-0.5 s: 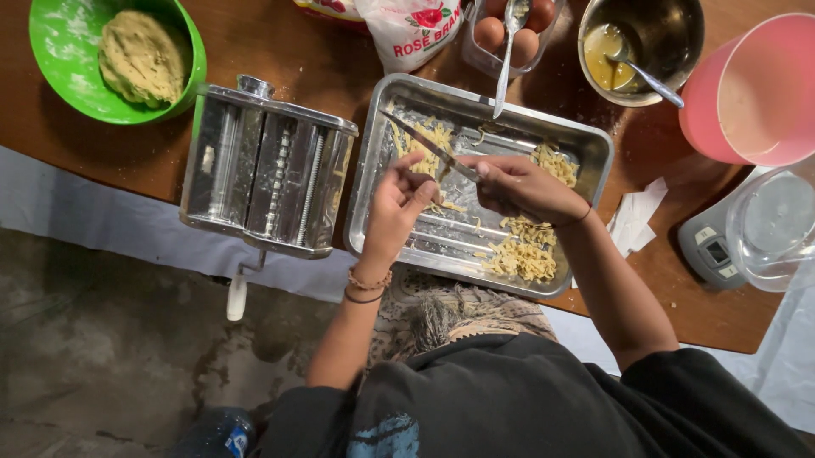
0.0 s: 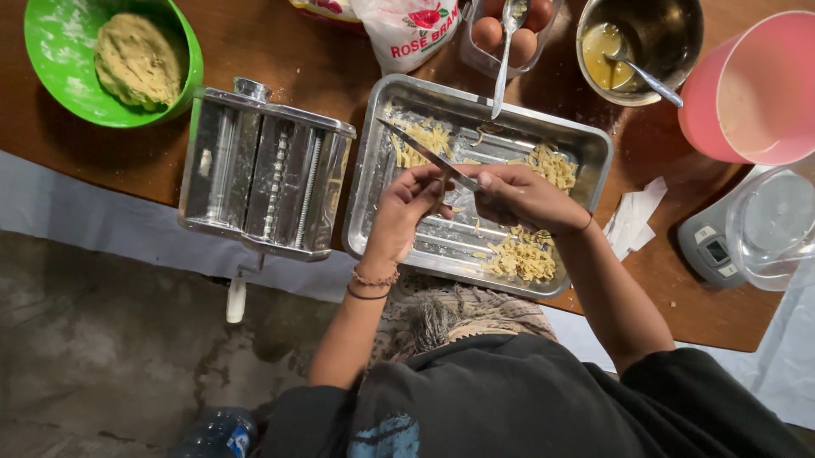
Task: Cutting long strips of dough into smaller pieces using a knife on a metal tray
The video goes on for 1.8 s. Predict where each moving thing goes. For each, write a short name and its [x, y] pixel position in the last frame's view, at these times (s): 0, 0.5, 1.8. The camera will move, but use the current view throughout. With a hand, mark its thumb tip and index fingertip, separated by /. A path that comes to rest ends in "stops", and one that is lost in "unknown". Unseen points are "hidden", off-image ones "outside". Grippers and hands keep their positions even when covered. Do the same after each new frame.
kitchen knife: [441, 164] [516, 139] [542, 139]
right hand: [477, 177]/[446, 171] [455, 189]/[475, 175] [473, 206]/[487, 137]

